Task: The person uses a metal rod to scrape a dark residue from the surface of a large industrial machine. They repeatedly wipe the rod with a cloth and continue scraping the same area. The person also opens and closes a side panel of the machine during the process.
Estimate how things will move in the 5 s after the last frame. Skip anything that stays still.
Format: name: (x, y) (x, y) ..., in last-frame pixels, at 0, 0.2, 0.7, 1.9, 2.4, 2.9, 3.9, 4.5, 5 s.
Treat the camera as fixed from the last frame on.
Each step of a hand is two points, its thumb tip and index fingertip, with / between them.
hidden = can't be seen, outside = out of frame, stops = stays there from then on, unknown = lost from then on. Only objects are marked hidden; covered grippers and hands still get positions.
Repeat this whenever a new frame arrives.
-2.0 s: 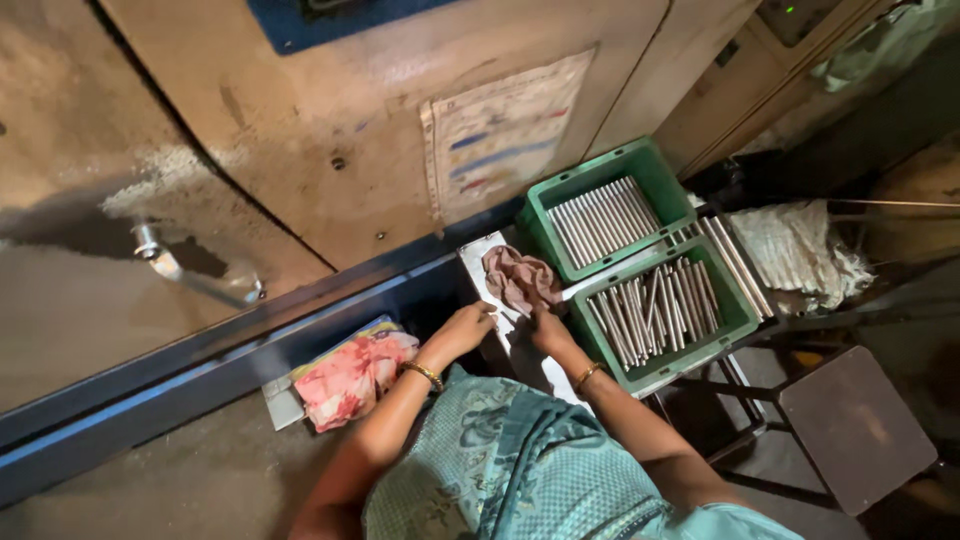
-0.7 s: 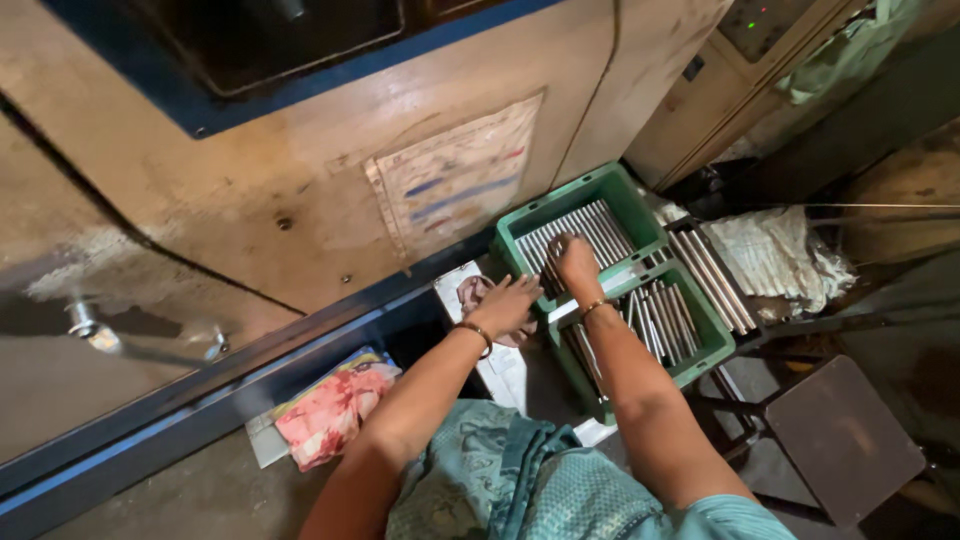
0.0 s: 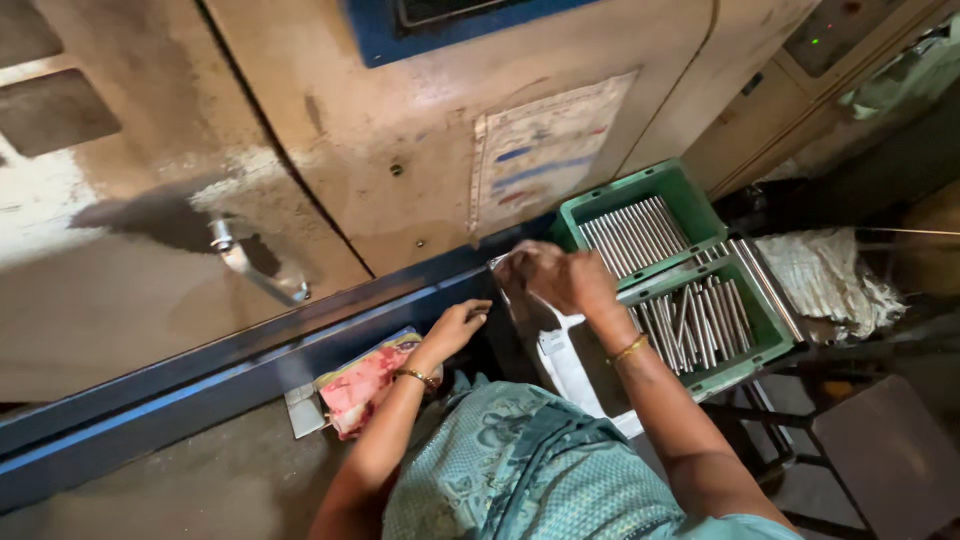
dirty pinkish-brown cloth: (528, 274) (535, 233) (453, 330) (295, 395) (277, 418) (316, 417) (383, 395) (441, 354) (552, 304)
left hand: (486, 315)/(490, 302) (471, 319)/(475, 305) (393, 363)/(398, 346) (285, 389)/(307, 363) (253, 384)/(276, 362) (325, 380)/(343, 344) (369, 376)/(389, 358) (459, 408)/(451, 347) (518, 348)/(516, 286)
right hand: (550, 278)/(555, 264) (569, 252)/(564, 240) (461, 279)/(452, 276) (259, 464)/(243, 404) (286, 453)/(291, 436) (350, 446)/(311, 335) (372, 408)/(356, 356) (463, 320)/(441, 294) (570, 289)/(566, 288)

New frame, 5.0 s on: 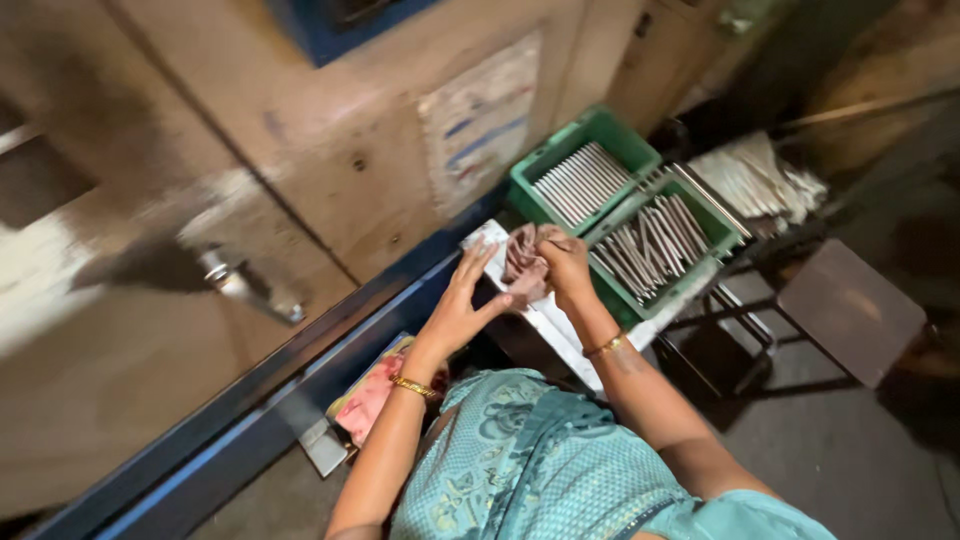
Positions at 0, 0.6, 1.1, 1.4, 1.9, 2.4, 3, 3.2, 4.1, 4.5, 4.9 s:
dirty pinkish-brown cloth: (526, 262) (567, 264) (564, 252) (528, 244) (502, 249) (433, 238) (528, 272) (523, 273) (507, 246) stops
shiny metal rod: hidden hidden hidden (674, 259) (476, 215) (484, 236) (530, 243) (544, 231) (494, 242) (428, 284) (374, 361)
left hand: (510, 302)/(491, 248) (582, 243)/(582, 238) (565, 222)/(579, 229) (511, 217)/(535, 217) (491, 211)/(502, 219) (419, 219)/(422, 216) (535, 267)/(521, 246) (534, 267)/(517, 256) (474, 248)/(488, 241) (374, 321)/(383, 310) (323, 380)/(337, 367)
right hand: (538, 242)/(534, 243) (599, 249)/(582, 229) (673, 264)/(677, 263) (667, 233)/(669, 253) (517, 240)/(505, 213) (528, 254)/(534, 280) (531, 237)/(525, 232) (554, 210)/(549, 211) (517, 212)/(497, 217) (478, 240)/(452, 250) (411, 340)/(390, 341)

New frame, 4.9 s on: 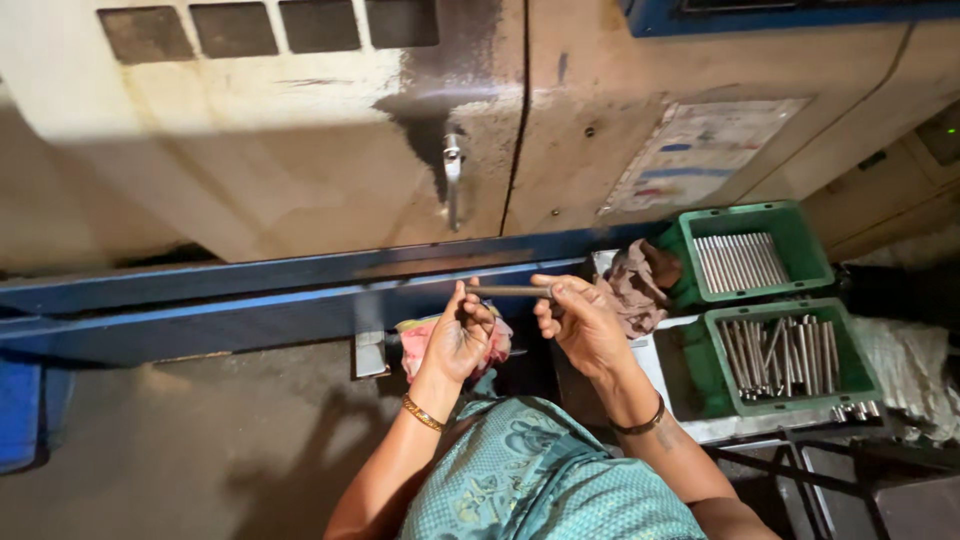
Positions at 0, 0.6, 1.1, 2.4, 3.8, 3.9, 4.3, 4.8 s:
shiny metal rod: (510, 291) (465, 328) (399, 365) (471, 225) (523, 63) (528, 62) (552, 56) (515, 56)
left hand: (457, 285)/(471, 282) (407, 336)/(423, 334) (351, 391)/(354, 363) (427, 252)/(432, 240) (480, 116)/(473, 70) (479, 112)/(473, 68) stops
right hand: (560, 287)/(540, 280) (510, 326)/(497, 308) (456, 349)/(445, 339) (510, 208)/(489, 211) (493, 68)/(497, 40) (497, 65)/(501, 37) (523, 44)/(536, 13) (490, 50)/(501, 8)

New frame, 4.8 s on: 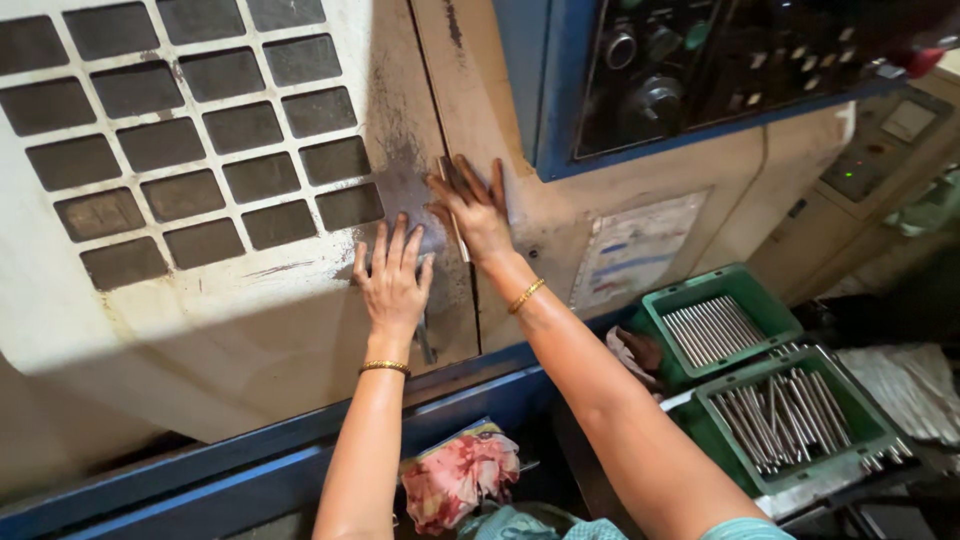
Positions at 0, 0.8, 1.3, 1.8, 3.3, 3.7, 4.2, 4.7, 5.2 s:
shiny metal rod: (453, 212) (456, 212) (457, 211) (462, 208) (307, 259) (337, 274) (376, 265) (364, 281) (369, 277)
left hand: (431, 257)/(417, 227) (424, 275)/(417, 225) (448, 258)/(421, 230) (427, 262)/(420, 234) (243, 294)/(225, 280) (267, 290)/(268, 279) (310, 309)/(296, 302) (309, 320)/(292, 313) (315, 315)/(297, 306)
right hand: (431, 210)/(433, 179) (433, 200)/(425, 175) (440, 198)/(436, 167) (441, 205)/(443, 166) (365, 232)/(361, 230) (372, 276)/(382, 267) (426, 239)/(439, 244) (418, 255)/(422, 252) (426, 248)/(428, 241)

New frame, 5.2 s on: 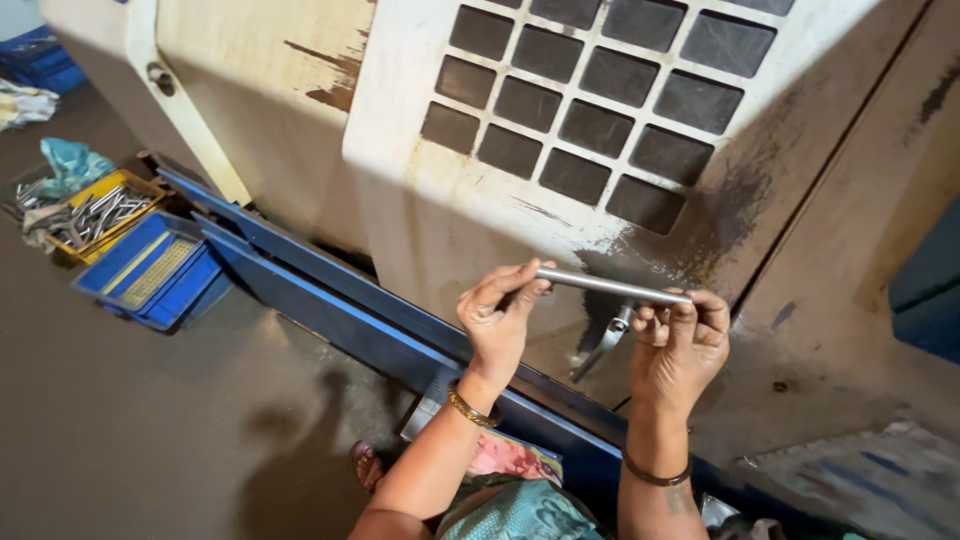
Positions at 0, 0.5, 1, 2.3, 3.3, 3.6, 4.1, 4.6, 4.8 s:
shiny metal rod: (612, 287) (594, 303) (588, 303) (731, 289) (738, 213) (708, 209) (709, 211) (726, 227) (717, 224)
left hand: (545, 282)/(539, 264) (545, 281)/(555, 276) (547, 314)/(549, 318) (607, 287)/(604, 280) (672, 212)/(680, 188) (678, 171)/(674, 106) (676, 177)/(674, 112) (651, 173)/(654, 155) (653, 174)/(658, 152)
right hand: (686, 303)/(692, 297) (610, 315)/(625, 298) (575, 298)/(588, 289) (705, 266)/(707, 244) (700, 198)/(735, 170) (676, 195)/(708, 169) (676, 196)/(707, 170) (723, 206)/(719, 187) (705, 200)/(704, 185)

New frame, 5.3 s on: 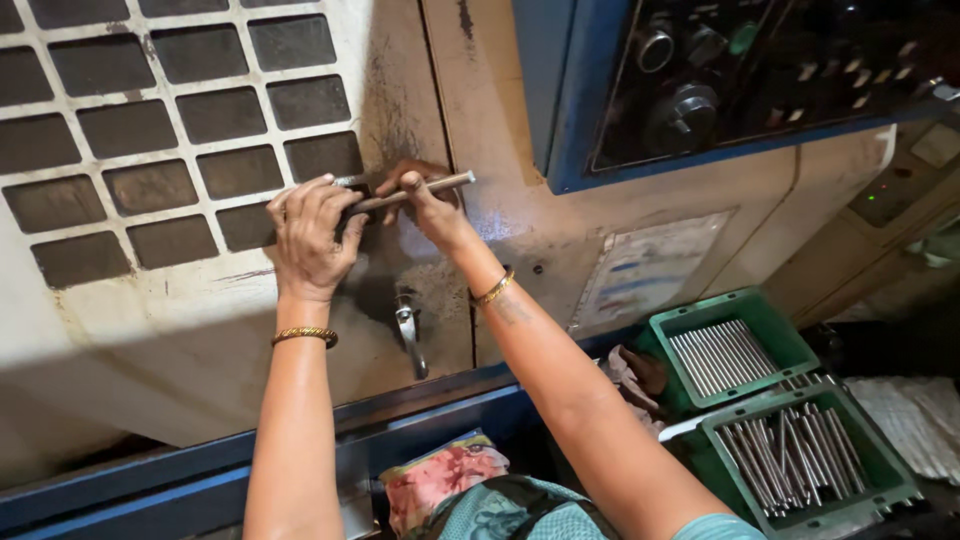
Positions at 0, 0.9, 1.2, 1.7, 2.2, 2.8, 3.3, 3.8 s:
shiny metal rod: (411, 193) (401, 172) (405, 182) (458, 221) (466, 223) (487, 220) (497, 224) (502, 219)
left hand: (363, 215)/(354, 193) (347, 215)/(324, 181) (423, 289)/(417, 249) (412, 314)/(417, 260) (413, 314)/(423, 267) (424, 308)/(415, 265) (436, 195)/(413, 147) (436, 201)/(415, 152)
right hand: (407, 178)/(384, 190) (378, 174)/(373, 154) (373, 182)/(370, 159) (426, 226)/(430, 189) (440, 218)/(443, 191) (464, 217)/(467, 191) (470, 220)/(477, 191) (473, 212)/(480, 187)

